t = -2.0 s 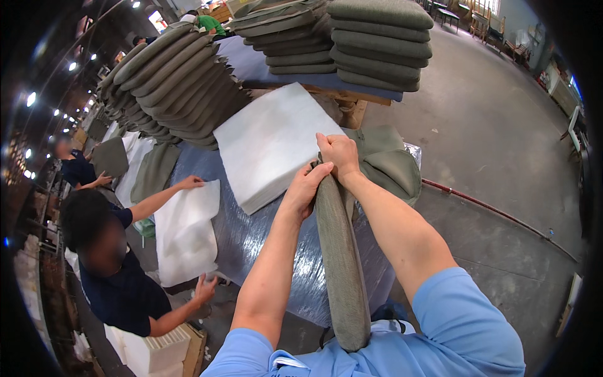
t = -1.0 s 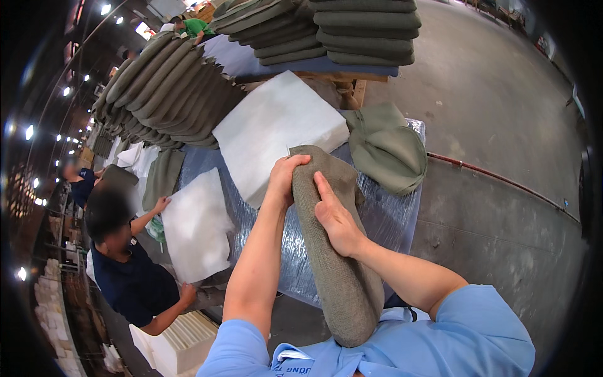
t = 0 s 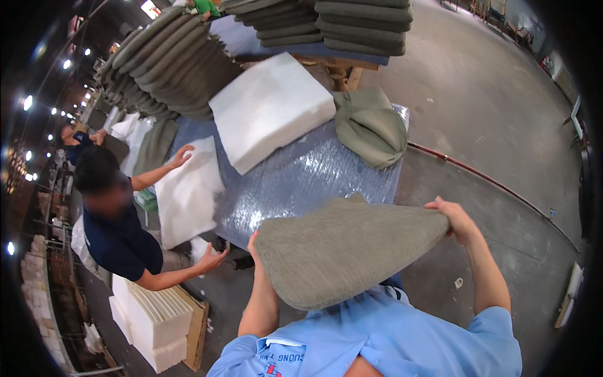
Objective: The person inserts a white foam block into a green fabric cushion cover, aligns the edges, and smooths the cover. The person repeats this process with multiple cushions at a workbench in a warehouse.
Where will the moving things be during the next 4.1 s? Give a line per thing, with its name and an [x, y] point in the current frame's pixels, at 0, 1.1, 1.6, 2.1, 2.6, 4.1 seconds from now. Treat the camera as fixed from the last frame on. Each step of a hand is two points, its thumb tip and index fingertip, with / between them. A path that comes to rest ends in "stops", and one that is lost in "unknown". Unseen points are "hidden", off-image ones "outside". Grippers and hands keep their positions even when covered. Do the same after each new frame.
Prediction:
green fabric-covered cushion: [347, 250] [363, 285] [362, 292] [360, 295] [362, 291] [354, 272]
left hand: [258, 227]/[275, 223] [313, 241]/[312, 240] [327, 253]/[324, 253] [322, 248]/[319, 249] [322, 248]/[318, 248] [304, 268]/[315, 276]
right hand: [438, 201]/[428, 211] [348, 233]/[344, 216] [338, 246]/[346, 242] [332, 246]/[346, 243] [342, 243]/[353, 237] [381, 230]/[393, 235]

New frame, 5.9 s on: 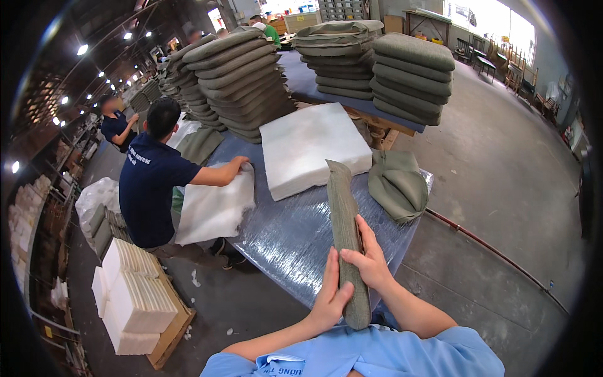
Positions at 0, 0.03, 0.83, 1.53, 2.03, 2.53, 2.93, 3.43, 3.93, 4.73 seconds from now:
green fabric-covered cushion: [347, 240] [346, 241] [349, 227] [348, 214] [351, 227] [356, 239] [355, 237] [356, 234] [354, 237] [351, 243]
left hand: [352, 283]/[333, 249] [357, 293]/[335, 253] [348, 188]/[331, 166] [352, 215]/[333, 184] [360, 274]/[348, 237] [369, 310]/[365, 282] [367, 313]/[370, 289] [362, 311]/[372, 290] [361, 258]/[374, 239] [356, 166]/[358, 167]
right hand: [345, 253]/[360, 217] [345, 250]/[360, 215] [362, 202]/[355, 182] [360, 227]/[360, 199] [372, 216]/[354, 208] [371, 186]/[363, 180] [370, 175]/[364, 169] [369, 166]/[367, 165] [364, 162]/[365, 160] [352, 153]/[360, 163]

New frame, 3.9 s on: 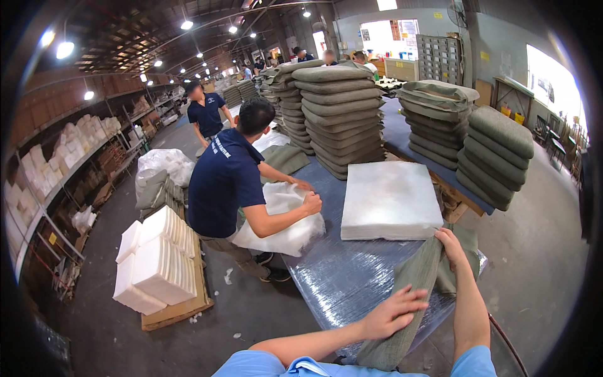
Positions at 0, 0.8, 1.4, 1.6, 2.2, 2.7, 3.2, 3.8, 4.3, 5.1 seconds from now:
left hand: [410, 317]/[427, 304] [430, 234]/[429, 234] [420, 226]/[426, 234] [420, 228]/[427, 238] [425, 228]/[429, 230] [428, 230]/[428, 237] [419, 208]/[424, 211] [431, 208]/[426, 204] [414, 213]/[421, 214] [413, 219]/[414, 219]
right hand: [438, 231]/[437, 229] [429, 220]/[433, 231] [429, 219]/[429, 231] [432, 220]/[432, 231] [435, 213]/[433, 226] [438, 212]/[436, 226] [444, 206]/[430, 220] [443, 213]/[427, 225] [443, 213]/[427, 216] [436, 219]/[431, 212]

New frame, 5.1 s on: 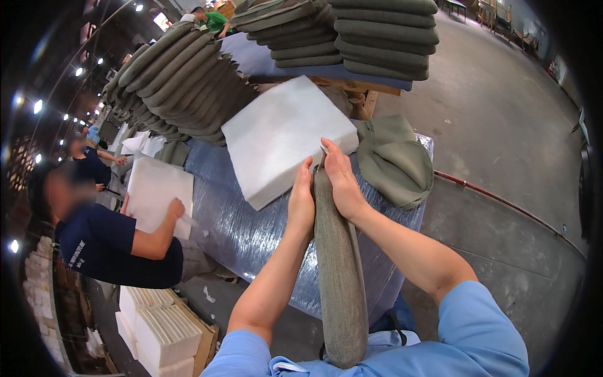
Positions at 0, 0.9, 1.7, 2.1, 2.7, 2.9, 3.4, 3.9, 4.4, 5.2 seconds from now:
green fabric-covered cushion: [339, 264] [348, 269] [344, 275] [341, 273] [335, 276] [342, 273] [341, 275] [341, 262] [343, 255] [348, 251]
left hand: [301, 164]/[307, 157] [320, 187]/[315, 170] [321, 239]/[312, 208] [332, 265]/[314, 226] [332, 323]/[316, 274] [327, 322]/[325, 279] [339, 301]/[321, 258] [322, 193]/[308, 170] [309, 158]/[327, 159] [320, 178]/[330, 178]
right hand: [331, 152]/[322, 139] [349, 186]/[345, 161] [344, 232]/[340, 197] [347, 261]/[343, 220] [360, 295]/[354, 251] [369, 286]/[360, 250] [361, 297]/[361, 254] [341, 212]/[341, 183] [320, 154]/[325, 142] [330, 154]/[329, 151]

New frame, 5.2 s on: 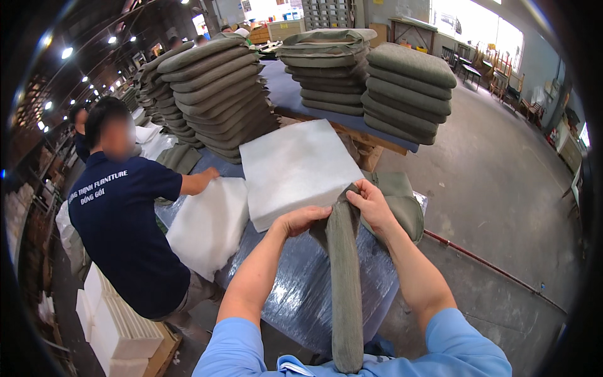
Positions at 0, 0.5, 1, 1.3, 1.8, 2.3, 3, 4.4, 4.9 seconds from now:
left hand: [333, 211]/[338, 214] [333, 206]/[334, 204] [340, 223]/[336, 220] [336, 220]/[338, 204] [333, 213]/[336, 205] [331, 212]/[333, 206] [332, 193]/[330, 204] [337, 189]/[338, 200] [333, 188]/[338, 199]
right hand: [347, 192]/[345, 190] [348, 200]/[352, 203] [352, 219]/[356, 219] [350, 212]/[351, 211] [348, 210]/[349, 206] [353, 206]/[352, 198] [347, 178]/[347, 203] [348, 176]/[349, 196] [338, 177]/[343, 194]

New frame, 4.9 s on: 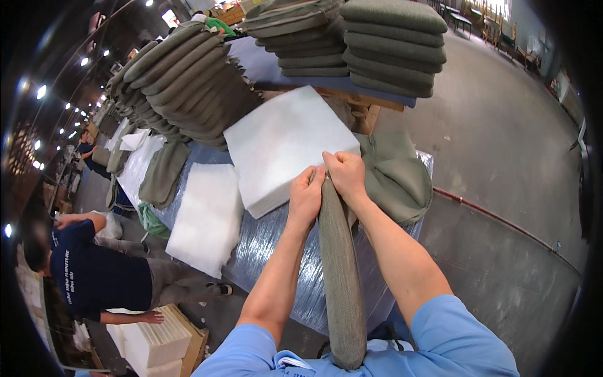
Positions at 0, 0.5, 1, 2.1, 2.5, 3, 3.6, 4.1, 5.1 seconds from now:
green fabric-covered cushion: [340, 271] [345, 269] [345, 263] [345, 229] [318, 277] [303, 298] [323, 315] [340, 340] [335, 332]
left hand: [321, 167]/[328, 178] [325, 172]/[334, 176] [315, 171]/[328, 176] [315, 277]/[329, 277] [234, 318]/[257, 310] [219, 308]/[241, 306] [238, 343]/[241, 321] [277, 376]/[276, 361] [286, 362]/[281, 351]
right hand: [326, 152]/[335, 170] [326, 150]/[339, 166] [345, 143]/[350, 150] [365, 129]/[356, 139] [401, 180]/[385, 191] [392, 219]/[368, 227] [411, 236]/[390, 243] [423, 299]/[410, 294] [405, 301]/[403, 287]

